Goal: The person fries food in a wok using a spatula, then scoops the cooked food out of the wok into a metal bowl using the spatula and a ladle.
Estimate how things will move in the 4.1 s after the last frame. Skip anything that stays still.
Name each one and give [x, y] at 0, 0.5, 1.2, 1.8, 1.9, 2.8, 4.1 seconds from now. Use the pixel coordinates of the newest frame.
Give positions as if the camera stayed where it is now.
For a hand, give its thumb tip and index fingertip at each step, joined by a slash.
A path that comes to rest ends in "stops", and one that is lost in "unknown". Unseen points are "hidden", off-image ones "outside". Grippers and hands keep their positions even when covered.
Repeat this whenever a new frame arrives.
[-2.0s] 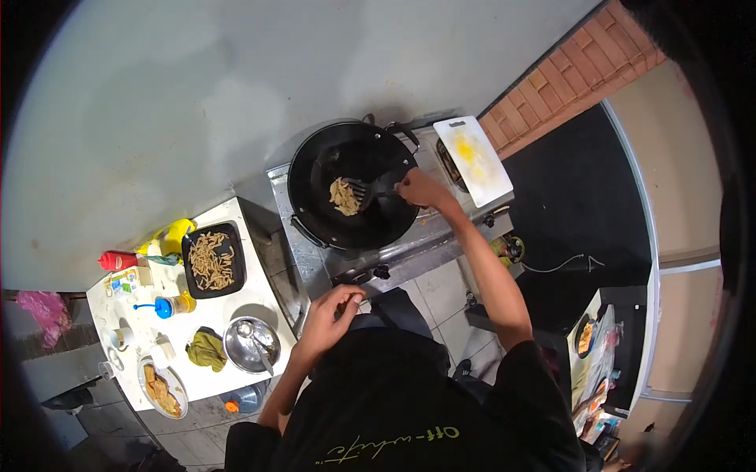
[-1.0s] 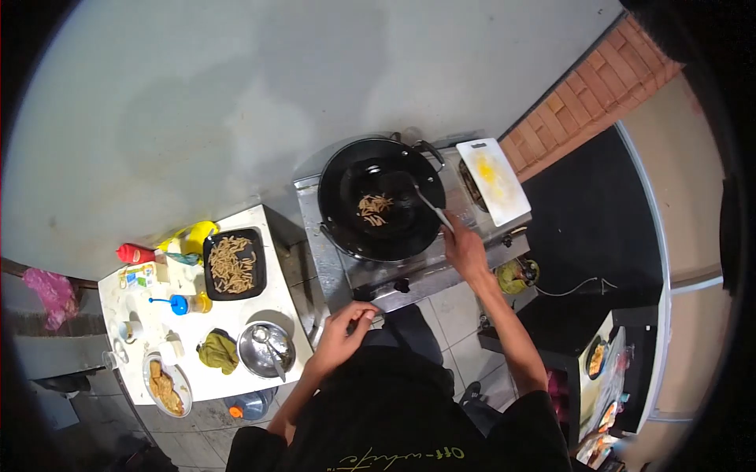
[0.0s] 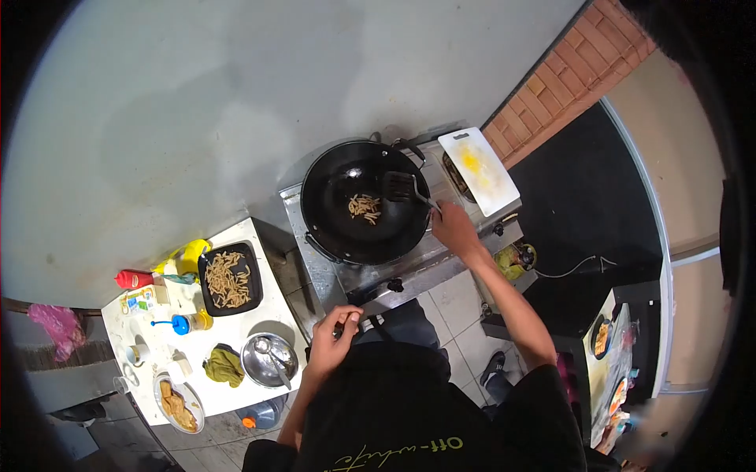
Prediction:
slotted metal spatula: [415, 194] [383, 209] [374, 204] [409, 194] [399, 197] [392, 184] [399, 185]
small batch of fried food strips: [364, 208] [348, 211] [346, 206] [363, 207] [363, 207] [364, 209] [352, 213]
left hand: [356, 315]/[358, 312] [333, 313]/[336, 310] [339, 311]/[342, 308] [337, 312]/[339, 311] [337, 314]/[339, 313] [334, 316]/[337, 314] [328, 327]/[330, 324]
right hand: [434, 210]/[438, 213] [415, 215]/[418, 215] [403, 201]/[411, 205] [426, 192]/[433, 191] [415, 192]/[423, 188] [430, 217]/[427, 194] [423, 197]/[428, 196]

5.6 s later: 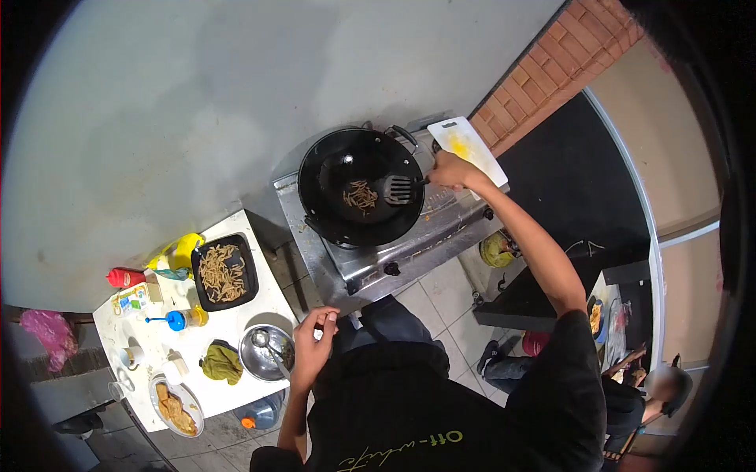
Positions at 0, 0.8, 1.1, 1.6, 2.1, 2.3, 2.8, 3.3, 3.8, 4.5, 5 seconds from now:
slotted metal spatula: [410, 186] [383, 171] [375, 175] [383, 185] [402, 188] [395, 185] [377, 181] [396, 179] [373, 194] [390, 184] [385, 193]
left hand: [333, 316]/[336, 313] [313, 309]/[317, 308] [319, 306]/[323, 304] [315, 308]/[318, 305] [328, 308]/[331, 306] [332, 305]/[334, 302] [322, 308]/[326, 306] [335, 300]/[338, 297] [332, 302]/[334, 300] [345, 294]/[347, 292] [347, 294]/[349, 293]
right hand: [433, 178]/[441, 181] [416, 201]/[414, 179] [415, 212]/[410, 187] [417, 222]/[414, 196] [424, 217]/[425, 202] [410, 205]/[414, 201] [404, 215]/[405, 196] [422, 213]/[423, 193] [397, 207]/[398, 211] [416, 218]/[418, 198] [402, 210]/[403, 206]

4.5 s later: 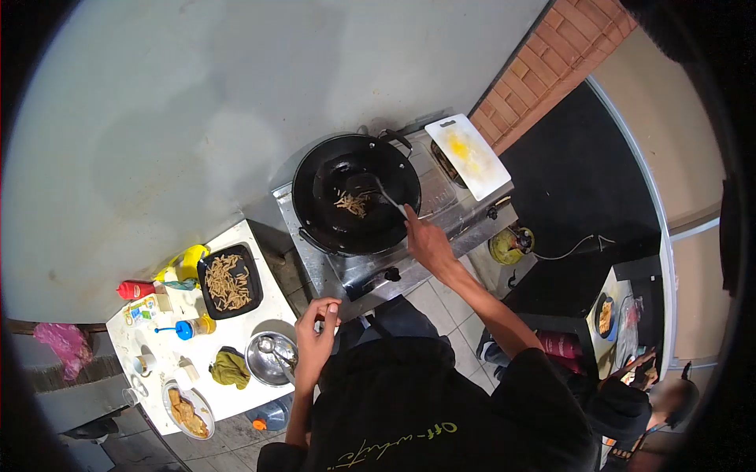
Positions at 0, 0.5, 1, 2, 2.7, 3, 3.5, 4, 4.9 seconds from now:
slotted metal spatula: [382, 192] [379, 200] [375, 186] [365, 197] [385, 186] [361, 169] [376, 166] [391, 180] [385, 193]
small batch of fried food strips: [353, 203] [351, 203] [349, 206] [356, 204] [375, 203] [374, 199] [374, 199] [377, 204] [356, 210]
left hand: [335, 307]/[338, 304] [337, 307]/[340, 305] [325, 311]/[329, 309] [317, 319]/[321, 318] [370, 327]/[371, 326] [380, 344]/[381, 343] [376, 343]/[378, 341] [384, 338]/[384, 336] [336, 311]/[340, 309]
right hand: [409, 226]/[411, 205] [396, 218]/[397, 213] [407, 223]/[406, 203] [388, 216]/[388, 213] [402, 209]/[402, 201] [399, 189]/[391, 173] [415, 178]/[404, 167] [428, 187]/[418, 176] [415, 220]/[413, 207]

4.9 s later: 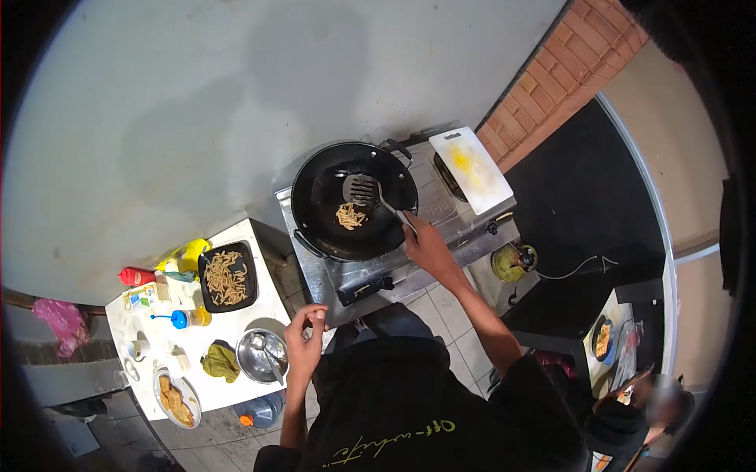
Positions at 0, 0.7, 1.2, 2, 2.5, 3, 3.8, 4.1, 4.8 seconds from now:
slotted metal spatula: [379, 201] [376, 215] [368, 219] [355, 217] [361, 209] [387, 203] [374, 198] [374, 201] [345, 210]
small batch of fried food strips: [350, 216] [350, 206] [353, 205] [337, 212] [350, 208] [346, 209] [346, 207] [346, 208] [359, 203]
left hand: [320, 312]/[324, 311] [329, 296]/[334, 293] [326, 299]/[330, 298] [315, 305]/[319, 303] stops
right hand: [407, 229]/[406, 216] [399, 246]/[401, 230] [388, 249]/[390, 233] [378, 232]/[378, 233] [383, 249]/[386, 224] [398, 236]/[407, 220] [394, 238]/[399, 215] [392, 242]/[398, 219] [370, 235]/[372, 222]

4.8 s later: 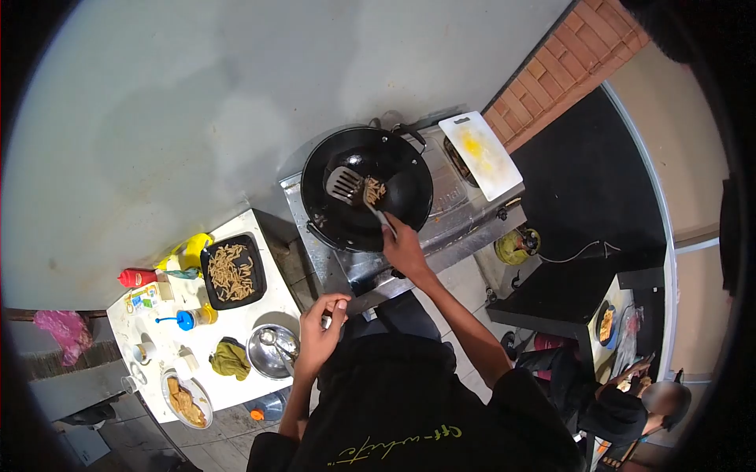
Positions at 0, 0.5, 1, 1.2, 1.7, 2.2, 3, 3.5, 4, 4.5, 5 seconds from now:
slotted metal spatula: [361, 199] [413, 186] [365, 211] [381, 196] [379, 206] [404, 190] [406, 186] [407, 186] [407, 211] [419, 206] [412, 193]
small steel ladle: [280, 350] [280, 350] [280, 350] [280, 350] [280, 350] [280, 350] [279, 358] [281, 357] [272, 349] [314, 245] [366, 202]
small batch of fried food strips: [373, 191] [371, 192] [346, 208] [351, 205] [363, 193] stops
left hand: [342, 303]/[345, 300] [334, 309]/[337, 307] [336, 308]/[339, 305] [332, 309]/[336, 306] [336, 306]/[339, 304] [275, 370]/[278, 369] [287, 377]/[296, 381] [272, 375]/[271, 376] [271, 391]/[278, 389] [289, 295]/[296, 299] [363, 203]/[357, 208]
right hand: [389, 226]/[390, 212] [425, 217]/[430, 202] [392, 230]/[393, 223] [400, 228]/[404, 209] [405, 234]/[405, 214] [425, 222]/[424, 198] [437, 209]/[432, 193] [436, 217]/[433, 198] [436, 236]/[428, 226] [448, 232]/[440, 221] [439, 224]/[434, 211]

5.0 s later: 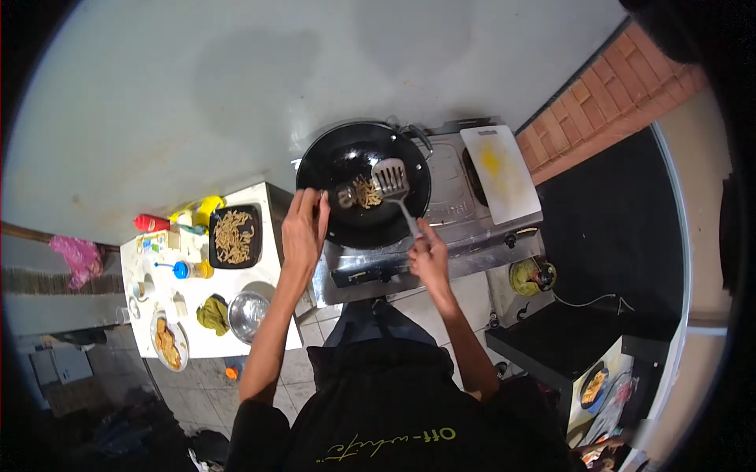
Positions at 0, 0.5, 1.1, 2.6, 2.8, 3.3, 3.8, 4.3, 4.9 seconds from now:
slotted metal spatula: [399, 198] [349, 190] [348, 168] [367, 147] [367, 137] [349, 157] [330, 187] [310, 197] [315, 182]
small steel ladle: [337, 198] [346, 201] [353, 202] [375, 211] [376, 216] [404, 202] [394, 206] [400, 200] [393, 177]
left hand: [327, 199]/[320, 203] [343, 214]/[339, 215] [354, 212]/[353, 206] [385, 175]/[382, 190] [380, 164]/[373, 176] [350, 189]/[346, 198] [330, 227]/[328, 226] [318, 239]/[321, 236] [322, 236]/[315, 225]
right hand: [419, 236]/[420, 221] [366, 225]/[364, 207] [366, 213]/[363, 202] [386, 212]/[380, 205] [391, 222]/[383, 215] [418, 188]/[413, 187] [407, 203]/[413, 202] [421, 205]/[424, 196] [390, 196]/[394, 180]

